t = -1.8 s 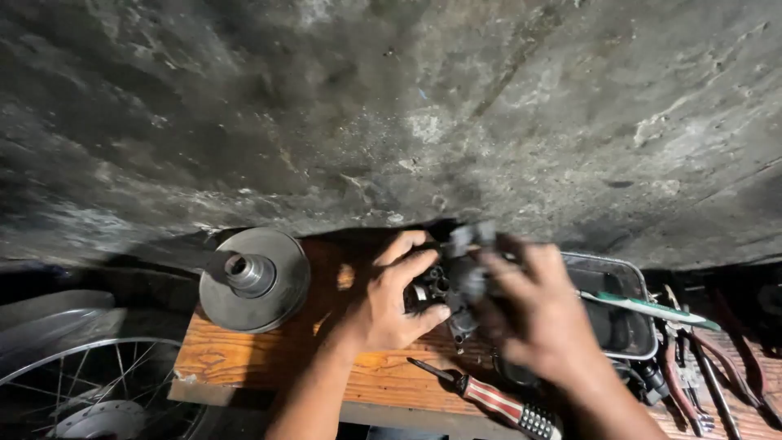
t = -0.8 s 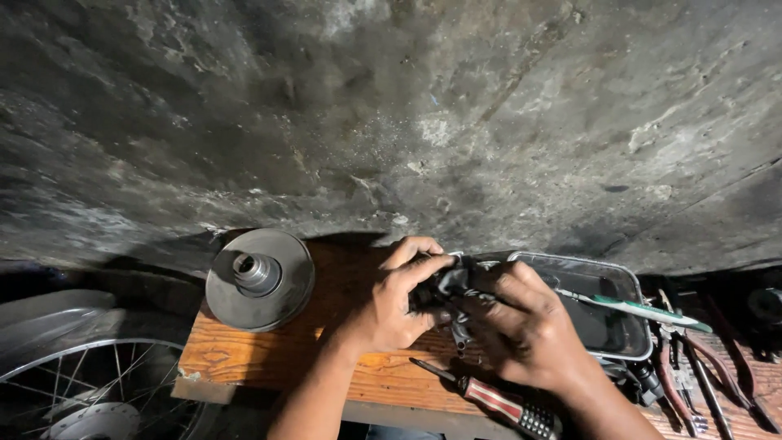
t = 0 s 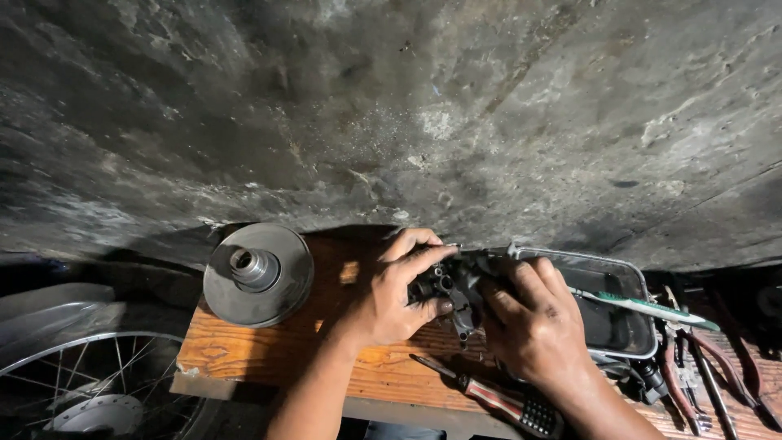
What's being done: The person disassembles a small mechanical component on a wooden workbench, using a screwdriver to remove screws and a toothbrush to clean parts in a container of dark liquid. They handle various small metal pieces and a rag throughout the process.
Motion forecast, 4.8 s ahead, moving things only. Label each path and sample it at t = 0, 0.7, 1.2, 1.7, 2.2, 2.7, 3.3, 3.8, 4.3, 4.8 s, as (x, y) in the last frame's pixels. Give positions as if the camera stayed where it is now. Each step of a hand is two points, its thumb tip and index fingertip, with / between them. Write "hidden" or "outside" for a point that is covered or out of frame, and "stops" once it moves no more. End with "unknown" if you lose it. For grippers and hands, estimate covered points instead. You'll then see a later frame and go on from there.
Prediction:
silver carburetor body: (448, 291) (463, 284) (459, 286) (460, 290) (460, 282) stops
dark gray rag: (483, 275) (441, 367) (425, 346) (424, 343) (388, 332) stops
black part with cable: (645, 381) (645, 381) (645, 381) (645, 381) hidden hidden hidden hidden (662, 394) (666, 388)
left hand: (451, 306)/(454, 250) (451, 299)/(453, 249) (450, 303)/(457, 248) (457, 305)/(465, 254) (564, 400)/(556, 385) (548, 389)/(544, 370) (546, 385)/(545, 361) (542, 383)/(538, 371) (534, 379)/(547, 357) (533, 372)/(548, 353)
right hand: (479, 293)/(479, 283) (430, 428)/(407, 393) (388, 400)/(371, 356) (404, 411)/(390, 368) (572, 366)/(589, 354) (561, 362)/(569, 350) (574, 375)/(585, 360) (567, 375)/(587, 374) (634, 394)/(659, 380) (636, 378)/(671, 382)

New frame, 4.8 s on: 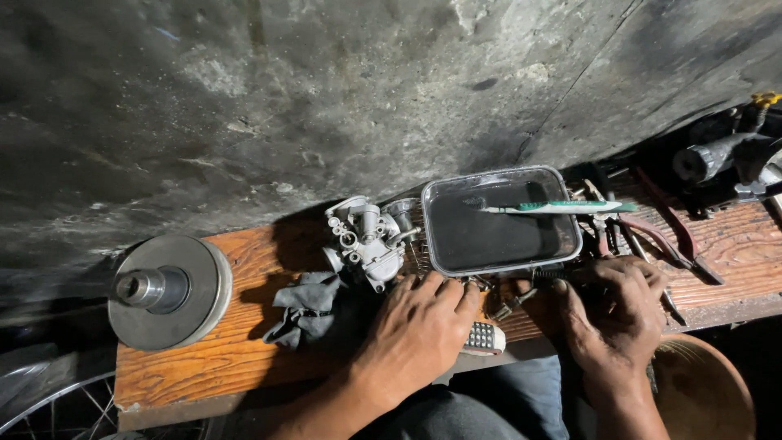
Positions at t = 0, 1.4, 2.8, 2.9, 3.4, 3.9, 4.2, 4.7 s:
left hand: (458, 308)/(472, 284) (450, 296)/(453, 299) (484, 293)/(480, 318) (484, 291)/(481, 320) (485, 294)/(490, 301) (450, 290)/(451, 282) (344, 231)/(337, 216) (350, 220)/(345, 214)
right hand: (562, 282)/(592, 277) (550, 331)/(554, 296) (578, 323)/(574, 289) (580, 323)/(573, 289) (577, 320)/(574, 289) stops

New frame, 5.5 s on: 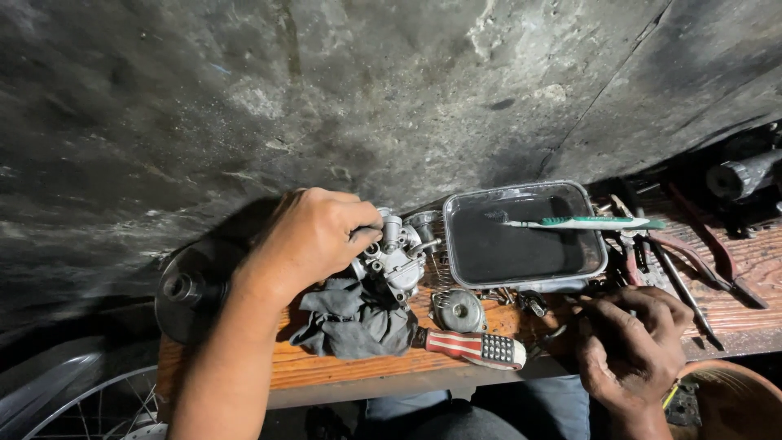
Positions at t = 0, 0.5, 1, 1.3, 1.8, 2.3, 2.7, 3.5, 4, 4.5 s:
silver carburetor body: (393, 253) (393, 253) (393, 253) (393, 253) (393, 253) (377, 261) stops
left hand: (380, 236)/(371, 233) (373, 237)/(382, 228) (366, 236)/(383, 228) (362, 237)/(378, 226) (361, 236)/(372, 229) (346, 237)/(358, 220) stops
right hand: (598, 332)/(595, 303) (596, 330)/(591, 305) (594, 332)/(593, 305) (593, 338)/(590, 305) (530, 335)/(547, 317) (508, 304)/(513, 311) (505, 309)/(513, 303) (494, 315)/(529, 312) (497, 317)/(509, 302) (506, 311)/(532, 315)

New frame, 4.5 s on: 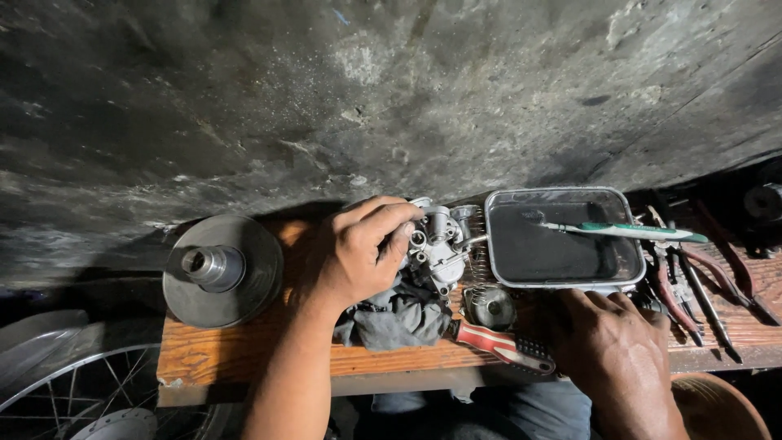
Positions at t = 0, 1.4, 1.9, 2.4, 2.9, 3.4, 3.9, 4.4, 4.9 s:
silver carburetor body: (436, 249) (438, 252) (437, 257) (438, 257) (435, 259) (433, 258) (435, 249) (442, 241) (464, 244)
left hand: (408, 223)/(420, 212) (412, 228)/(425, 214) (414, 239)/(426, 222) (414, 241)/(423, 222) (414, 239)/(424, 222) (407, 231)/(420, 205) (454, 254)/(435, 220) (459, 245)/(445, 197) (498, 271)/(487, 243)
right hand: (542, 313)/(566, 319) (547, 286)/(542, 279) (483, 258)/(493, 254) (478, 253)/(488, 248) (465, 258)/(468, 245) (471, 259)/(464, 242) (522, 268)/(532, 233) (591, 341)/(585, 304) (584, 337)/(585, 311)

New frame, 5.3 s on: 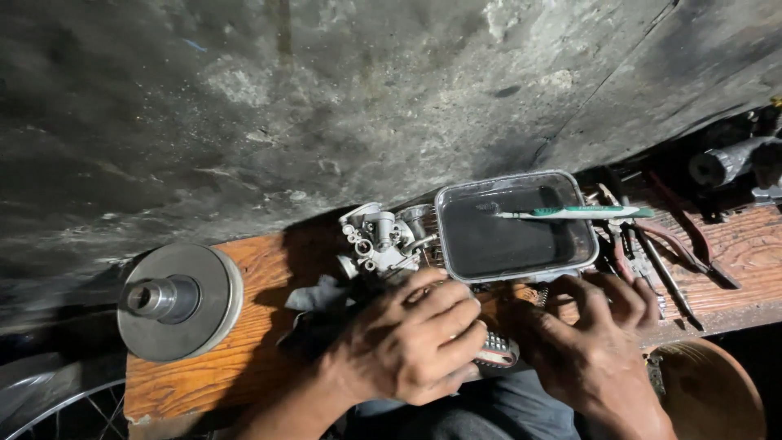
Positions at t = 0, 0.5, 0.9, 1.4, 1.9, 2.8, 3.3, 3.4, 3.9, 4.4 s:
small metal screw: hidden hidden hidden hidden hidden hidden (542, 293) (526, 291) (474, 260) (435, 224)
left hand: (483, 368)/(477, 329) (471, 338)/(470, 336) (462, 345)/(459, 344) (453, 345)/(453, 345) (453, 345)/(448, 346) (453, 344)/(447, 347) (429, 306)/(432, 278) (406, 287)/(401, 248) (395, 286)/(364, 210) (405, 277)/(368, 203)
right hand: (514, 327)/(514, 310) (567, 339)/(565, 300) (512, 341)/(515, 330) (510, 313)/(517, 298) (496, 323)/(501, 293) (504, 318)/(498, 300) (540, 296)/(540, 285) (537, 298)/(540, 283) (485, 273)/(483, 259) (439, 228)/(437, 218)

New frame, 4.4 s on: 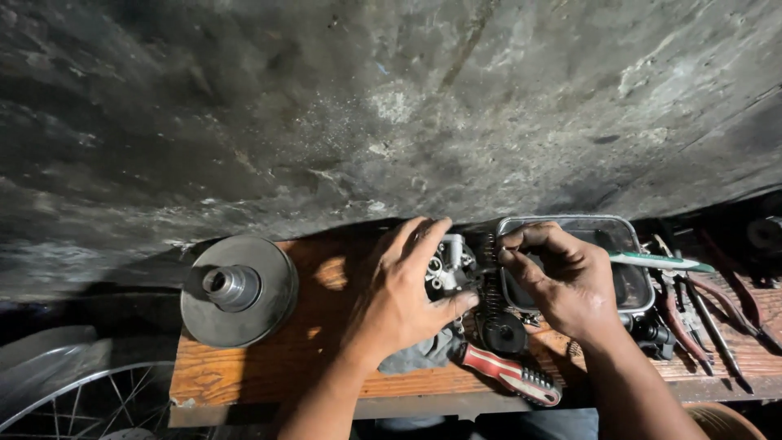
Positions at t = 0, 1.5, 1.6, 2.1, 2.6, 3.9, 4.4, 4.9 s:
silver carburetor body: (448, 270) (458, 291) (458, 289) (458, 286) (456, 282) (460, 277) stops
small metal screw: (503, 251) (479, 284) (479, 283) (482, 282) hidden hidden hidden hidden
left hand: (478, 297)/(446, 223) (470, 328)/(470, 260) (470, 325)/(470, 259) (469, 322)/(469, 257) (480, 320)/(468, 255) (480, 314)/(465, 239) stops
right hand: (507, 255)/(506, 245) (482, 289)/(485, 282) (482, 288)/(484, 284) (483, 283)/(481, 282) (481, 280)/(480, 277) (693, 307)/(696, 297) (594, 385)/(628, 372) (515, 404)/(520, 350)

